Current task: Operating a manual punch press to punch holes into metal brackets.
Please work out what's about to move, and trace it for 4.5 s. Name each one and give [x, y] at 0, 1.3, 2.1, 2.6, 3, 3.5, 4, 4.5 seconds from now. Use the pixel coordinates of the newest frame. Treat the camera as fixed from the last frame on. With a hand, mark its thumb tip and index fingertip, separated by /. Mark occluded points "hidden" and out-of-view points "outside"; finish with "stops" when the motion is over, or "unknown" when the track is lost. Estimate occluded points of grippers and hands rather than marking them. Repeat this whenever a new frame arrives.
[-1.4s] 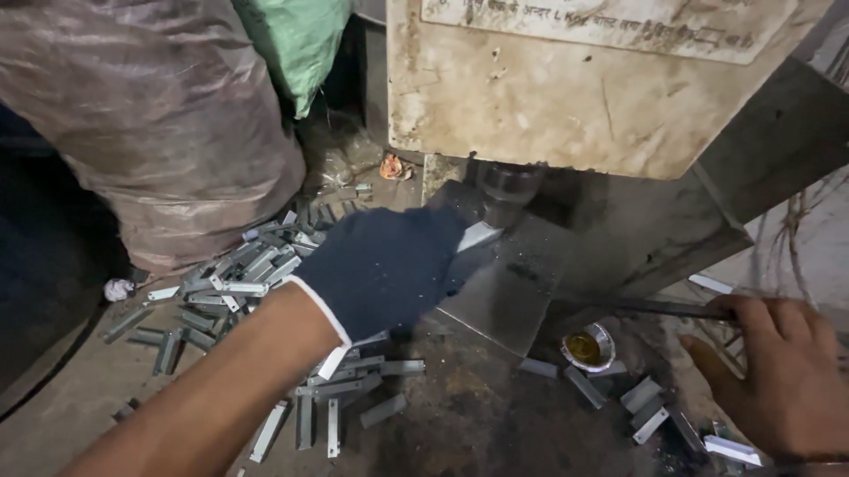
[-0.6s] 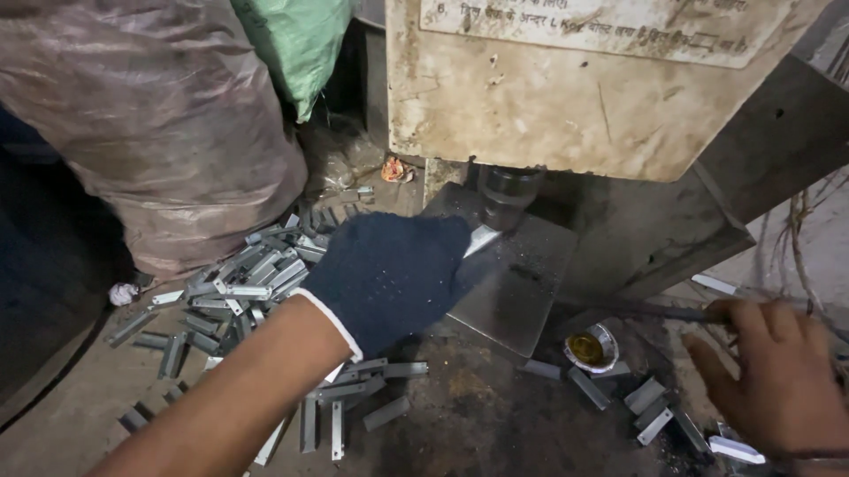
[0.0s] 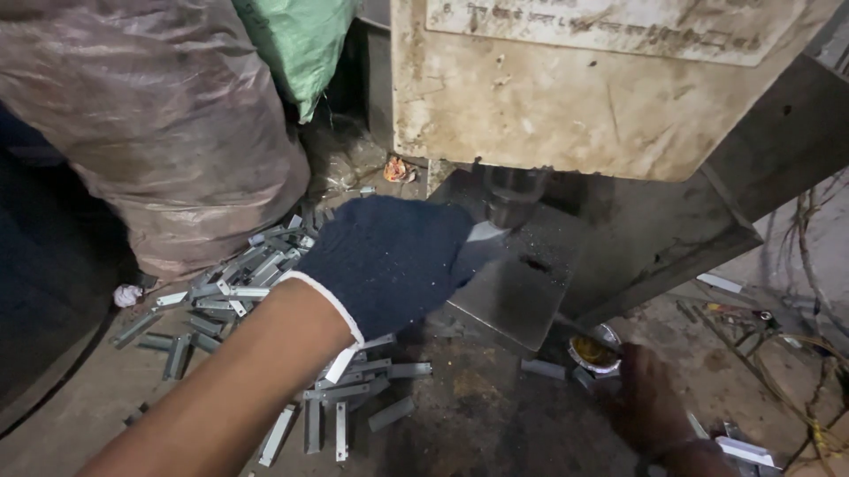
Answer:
dark metal press lever: [605, 344] [595, 357] [612, 349] [619, 346] [627, 343] [676, 317] [702, 291] [706, 291]
grey metal angle bracket: [479, 233] [484, 229] [480, 235] [480, 235] [481, 236] [476, 244] [471, 254] [448, 258]
left hand: [475, 263]/[456, 240] [460, 254]/[463, 228] [483, 256]/[458, 245] [484, 254]/[453, 245] [487, 251]/[456, 249] [478, 263]/[446, 259] [463, 279]/[451, 258] [439, 237]/[430, 219]
right hand: [599, 392]/[616, 349] [588, 400]/[603, 352] [607, 389]/[631, 368] [618, 389]/[639, 363] [626, 386]/[648, 357] [707, 355]/[729, 315] [740, 331]/[768, 280] [734, 334]/[760, 287]

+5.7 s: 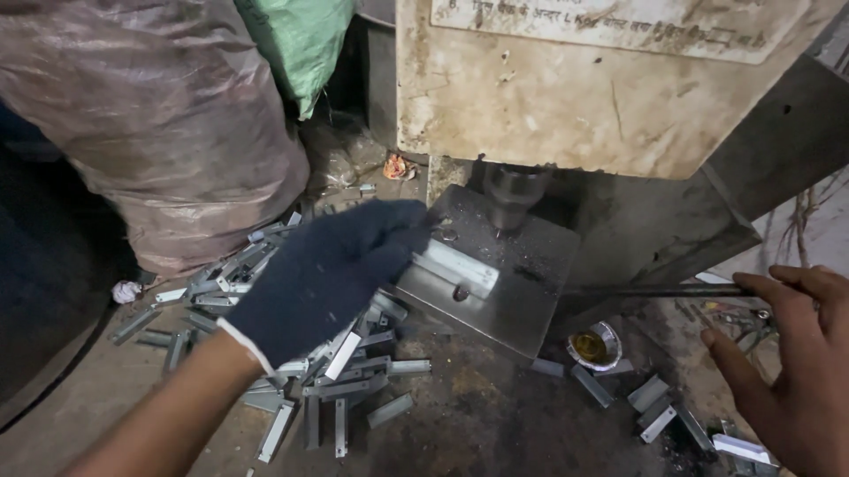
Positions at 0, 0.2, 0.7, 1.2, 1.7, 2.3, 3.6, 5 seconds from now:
dark metal press lever: [706, 290] [706, 288] [709, 290] [713, 288] [716, 290] [758, 270] stops
grey metal angle bracket: [456, 268] [457, 257] [446, 274] [427, 264] [414, 207] [483, 273] [502, 314] [519, 394]
left hand: [413, 242]/[427, 226] [418, 254]/[424, 198] [403, 253]/[402, 242] [391, 230]/[406, 205] [352, 188]/[373, 128] [418, 266]/[458, 196] [473, 263]/[486, 234] [460, 427]/[486, 410]
right hand: [718, 340]/[748, 280] [717, 336]/[750, 283] [716, 336]/[751, 286] [713, 336]/[744, 278] [708, 339]/[742, 280] [503, 364]/[550, 280] [498, 345]/[522, 333] [513, 426]/[527, 379]

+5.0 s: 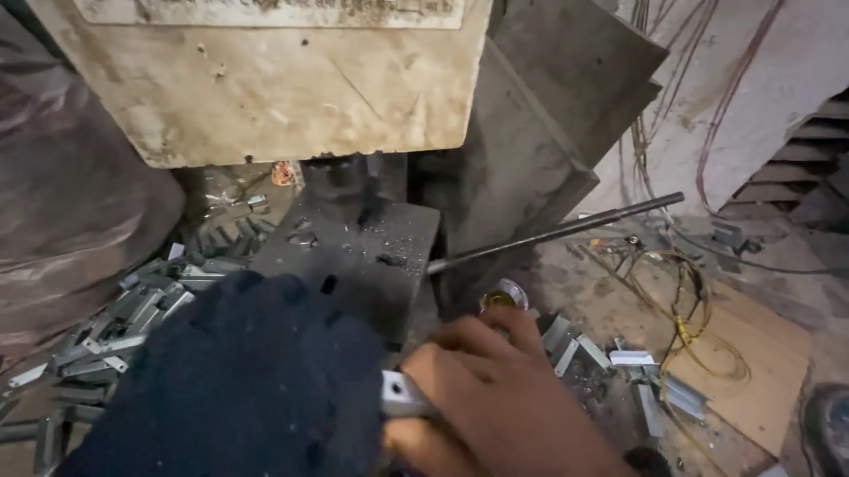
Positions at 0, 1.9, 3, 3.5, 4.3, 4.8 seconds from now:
dark metal press lever: [564, 231] [564, 231] [568, 264] [570, 298] [549, 318] [602, 272]
grey metal angle bracket: [414, 400] [387, 315] [356, 269] [358, 263] [354, 246] [356, 251]
left hand: [368, 443]/[391, 421] [390, 432]/[400, 414] [353, 280]/[343, 261] [354, 276]/[338, 260] [331, 242]/[331, 226] [337, 259]/[329, 239]
right hand: [397, 436]/[413, 387] [638, 304]/[600, 339] [618, 251]/[626, 249] [589, 337]/[635, 297] [556, 382]/[576, 339] [647, 289]/[665, 265]

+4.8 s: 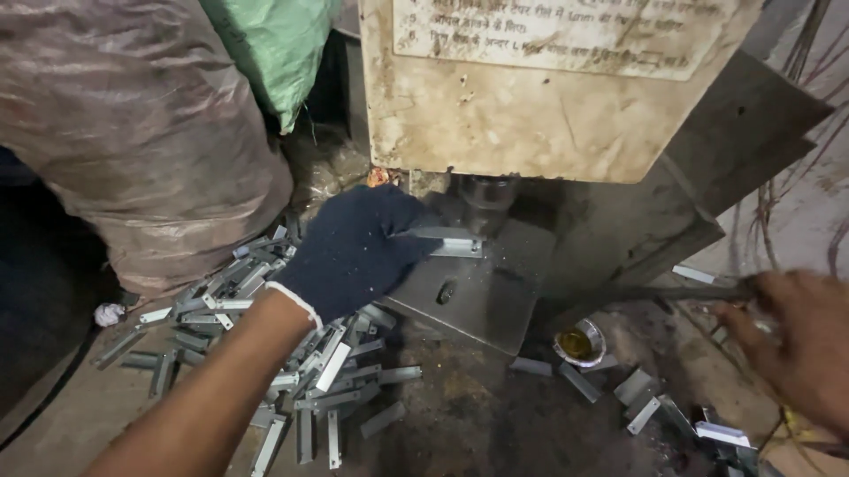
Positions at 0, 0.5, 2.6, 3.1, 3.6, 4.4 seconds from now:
dark metal press lever: [677, 293] [683, 277] [683, 277] [683, 277] [683, 277] [616, 321]
grey metal angle bracket: [643, 415] [643, 415] hidden [529, 422] [450, 262] [452, 246]
left hand: [430, 247]/[421, 229] [425, 241]/[425, 219] [278, 357]/[282, 345] [403, 302]/[402, 281] [445, 275]/[446, 254] [440, 239]/[447, 213]
right hand: [724, 316]/[746, 293] [746, 341]/[817, 297] [695, 466]/[694, 442] [607, 425]/[608, 397] [636, 291]/[652, 276] [600, 355]/[641, 336]

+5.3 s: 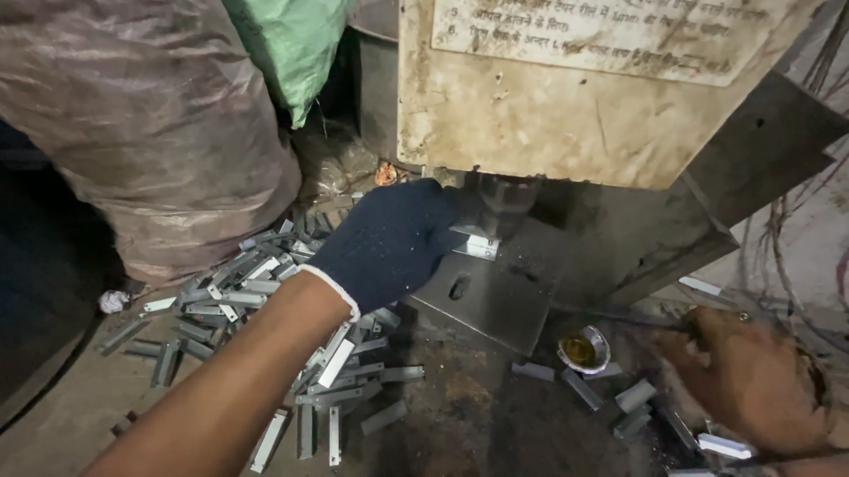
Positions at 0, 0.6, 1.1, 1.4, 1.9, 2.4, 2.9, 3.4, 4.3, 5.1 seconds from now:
dark metal press lever: [657, 321] [690, 298] [690, 297] [679, 311] [653, 329] [649, 328] [649, 331] [638, 333] [607, 351] [692, 298]
grey metal angle bracket: [468, 242] [481, 264] [475, 271] [475, 260] [472, 249] [470, 251] [473, 252] [472, 246] [474, 244] [461, 257]
left hand: [459, 241]/[468, 217] [476, 278]/[470, 256] [458, 286]/[461, 260] [460, 277]/[459, 255] [454, 254]/[457, 229] [454, 262]/[454, 231] [459, 258]/[459, 228] [456, 252]/[456, 224] [456, 244]/[443, 223] [454, 276]/[435, 202]
right hand: [662, 347]/[690, 345] [656, 340]/[681, 314] [691, 323]/[724, 296] [688, 349]/[736, 305] [651, 376]/[710, 320] [651, 375]/[704, 321] [665, 388]/[712, 328] [630, 388]/[684, 324] [612, 404]/[634, 368] [705, 353]/[752, 297]

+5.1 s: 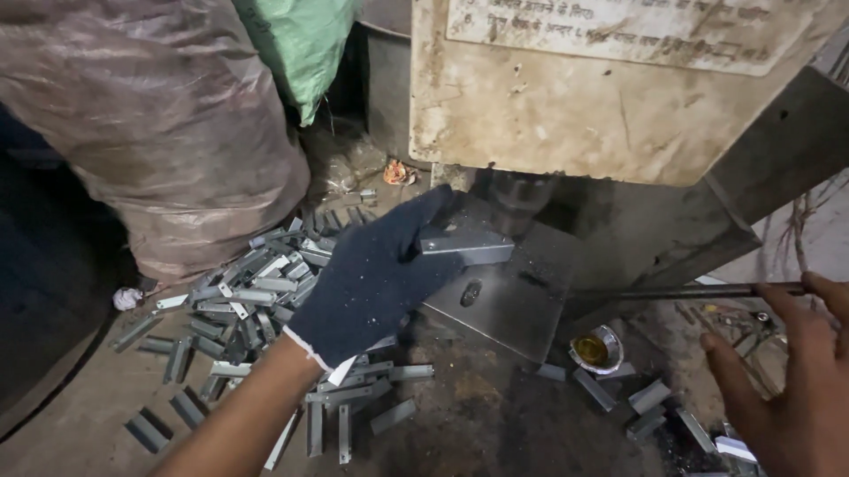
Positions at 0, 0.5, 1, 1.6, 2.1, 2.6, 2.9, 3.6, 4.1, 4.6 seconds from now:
dark metal press lever: [708, 290] [710, 291] [679, 321] [642, 333] [613, 344] [690, 308] [712, 291] [718, 288] [684, 313] [638, 321]
grey metal angle bracket: [467, 249] [423, 220] [482, 251] [479, 236] [484, 243] [472, 242] [475, 247] [477, 274] [481, 258] [475, 241]
left hand: [461, 269]/[441, 192] [435, 237]/[421, 173] [496, 270]/[481, 202] [495, 256]/[477, 195] [497, 252]/[468, 240] [478, 253]/[451, 225] [482, 262]/[443, 248] [481, 251]/[474, 230] [475, 276]/[458, 256] [456, 238]/[453, 211]
right hand: [721, 347]/[773, 290] [729, 337]/[782, 307] [694, 372]/[749, 325] [640, 381]/[688, 334] [610, 391]/[642, 344] [731, 343]/[762, 308] [730, 320]/[774, 292] [716, 333]/[761, 292] [675, 363]/[713, 306] [627, 376]/[678, 321]

